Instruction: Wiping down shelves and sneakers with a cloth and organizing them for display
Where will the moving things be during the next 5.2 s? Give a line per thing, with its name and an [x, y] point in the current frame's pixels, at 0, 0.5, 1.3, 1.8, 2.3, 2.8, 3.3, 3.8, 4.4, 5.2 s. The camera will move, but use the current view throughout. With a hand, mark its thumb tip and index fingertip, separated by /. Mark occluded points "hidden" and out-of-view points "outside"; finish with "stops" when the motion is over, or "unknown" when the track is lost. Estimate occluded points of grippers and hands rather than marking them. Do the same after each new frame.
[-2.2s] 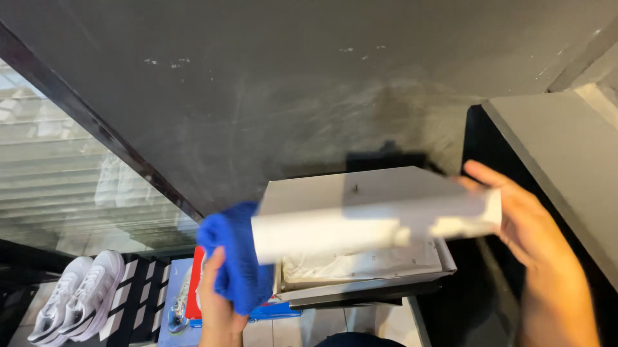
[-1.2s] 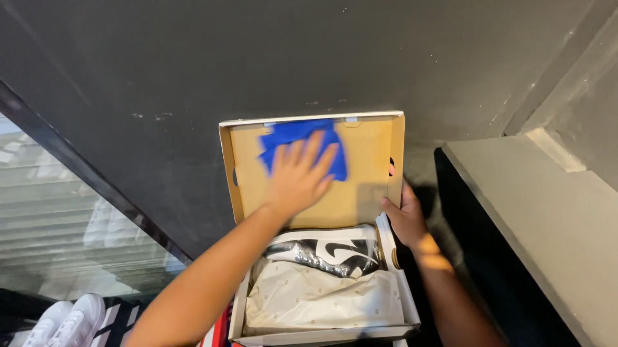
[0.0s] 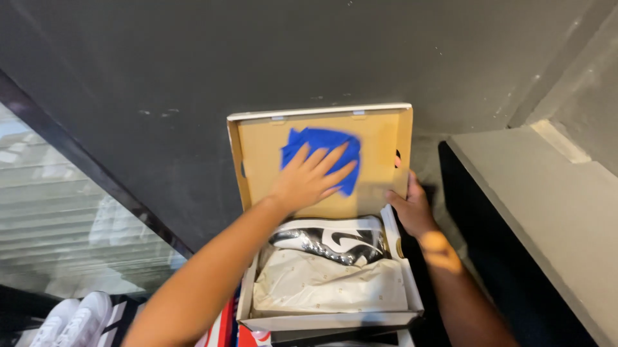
blue cloth: [322, 159] [294, 158] [240, 252] [213, 260] [150, 314] [233, 321] outside [289, 336] outside [324, 318]
white shoe box: [326, 241] [331, 245] [320, 284] [310, 309] [255, 317] stops
black and white sneaker: [330, 241] [330, 241] [324, 258] [458, 274] [423, 322] [244, 282] [303, 267] [332, 290] [348, 261] [405, 246]
left hand: [342, 184]/[355, 163] [315, 175]/[326, 165] [236, 237]/[232, 198] [214, 245]/[229, 205] [117, 332]/[150, 252] [220, 304]/[219, 254] outside outside/[324, 345] outside outside/[361, 309]
right hand: [386, 192]/[396, 163] [388, 195]/[400, 165] [294, 257]/[295, 231] [494, 325]/[528, 257] outside/[485, 281] [243, 233]/[244, 191] outside/[348, 284] outside/[355, 297] outside/[378, 295] [400, 326]/[388, 275]

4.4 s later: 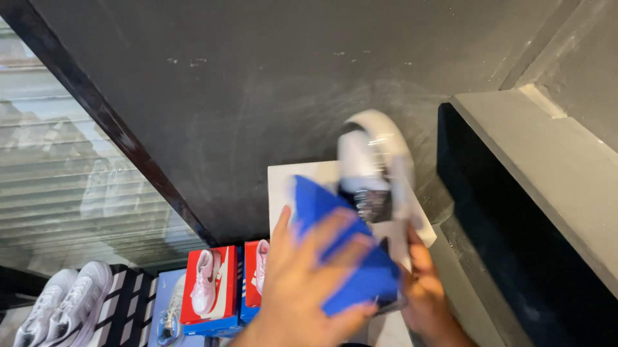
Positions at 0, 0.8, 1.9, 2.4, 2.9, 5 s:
blue cloth: [343, 246] [391, 203] [330, 248] [362, 217] [349, 171] [347, 272]
black and white sneaker: [375, 198] [421, 184] [397, 207] [396, 240] [386, 207] [348, 188]
left hand: [379, 307]/[366, 240] [427, 247]/[423, 189] [365, 281]/[343, 206] [341, 210]/[352, 164] [378, 306]/[330, 221] [302, 253]/[273, 209]
right hand: [400, 269]/[401, 225] [423, 245]/[407, 211] [413, 263]/[430, 215] [427, 248]/[405, 225] [421, 219]/[415, 230] [358, 313]/[351, 282]

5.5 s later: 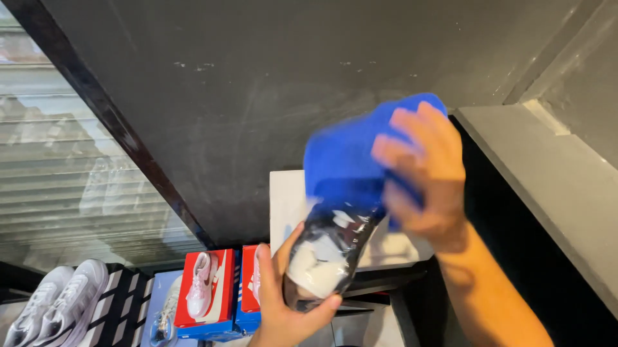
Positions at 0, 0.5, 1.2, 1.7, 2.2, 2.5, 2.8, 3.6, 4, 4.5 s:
blue cloth: [372, 154] [420, 186] [400, 225] [424, 192] [359, 157] [306, 228] [307, 253] [391, 216] [437, 200] [450, 170]
black and white sneaker: [338, 236] [364, 220] [355, 215] [356, 203] [325, 228] [335, 185] [312, 192] [331, 208] [384, 193] [324, 196]
left hand: [336, 296]/[273, 240] [359, 315]/[361, 307] [286, 231]/[278, 213] [298, 237]/[313, 221] [311, 271]/[284, 238] [289, 267]/[298, 249] [282, 268]/[274, 240] [275, 277]/[286, 237] [317, 285]/[317, 237] [260, 183]/[247, 166]
right hand: [401, 190]/[392, 155] [430, 190]/[380, 178] [404, 207]/[383, 181] [420, 213]/[394, 175] [393, 184]/[375, 157] [320, 279]/[303, 254] [315, 297]/[300, 284] [366, 296]/[379, 250] [399, 275]/[399, 219] [424, 199]/[431, 171]

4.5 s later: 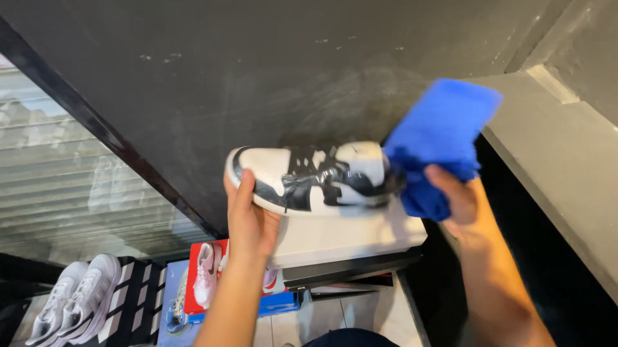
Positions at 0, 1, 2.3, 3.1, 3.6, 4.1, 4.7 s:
blue cloth: [439, 145] [447, 212] [451, 272] hidden hidden hidden hidden
white shoe box: [343, 220] [343, 220] [338, 217] outside hidden hidden hidden
black and white sneaker: [314, 179] [327, 168] [340, 189] outside hidden hidden hidden
left hand: [247, 170]/[234, 154] [292, 212]/[279, 180] [266, 213]/[259, 181] unknown
right hand: [414, 176]/[421, 147] [460, 214]/[454, 186] [437, 288]/[446, 294] unknown

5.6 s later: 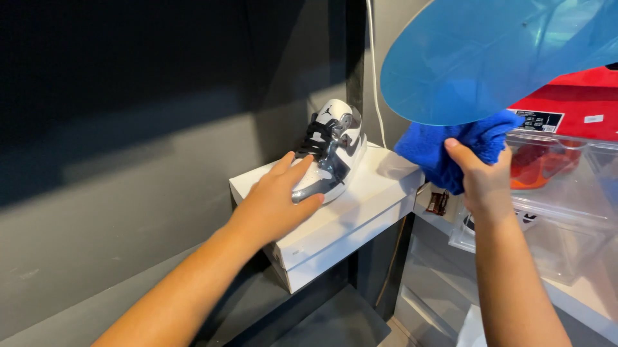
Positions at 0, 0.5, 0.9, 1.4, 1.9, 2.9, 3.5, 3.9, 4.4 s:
blue cloth: [454, 149] [399, 203] outside outside hidden hidden hidden hidden hidden
black and white sneaker: [326, 154] [303, 160] hidden hidden hidden hidden hidden hidden hidden
left hand: [320, 197]/[309, 156] [274, 258]/[276, 212] outside unknown
right hand: [452, 141]/[462, 117] [391, 225]/[409, 183] outside outside unknown

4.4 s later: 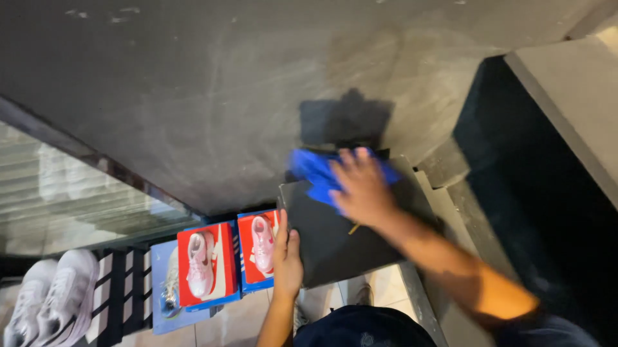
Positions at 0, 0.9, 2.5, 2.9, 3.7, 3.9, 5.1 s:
blue cloth: [336, 173] [374, 176] [426, 220] [363, 274] [332, 325] [382, 327] [287, 285]
left hand: [293, 232]/[283, 212] [289, 231]/[277, 210] [304, 223]/[274, 205] [314, 225]/[284, 205] [313, 228]/[284, 206] [310, 263]/[283, 225] [292, 298]/[287, 279]
right hand: [332, 197]/[328, 168] [372, 203]/[369, 175] [421, 207]/[418, 190] [363, 275]/[358, 260] [328, 322]/[320, 314] outside/[372, 306] [415, 220]/[414, 181]

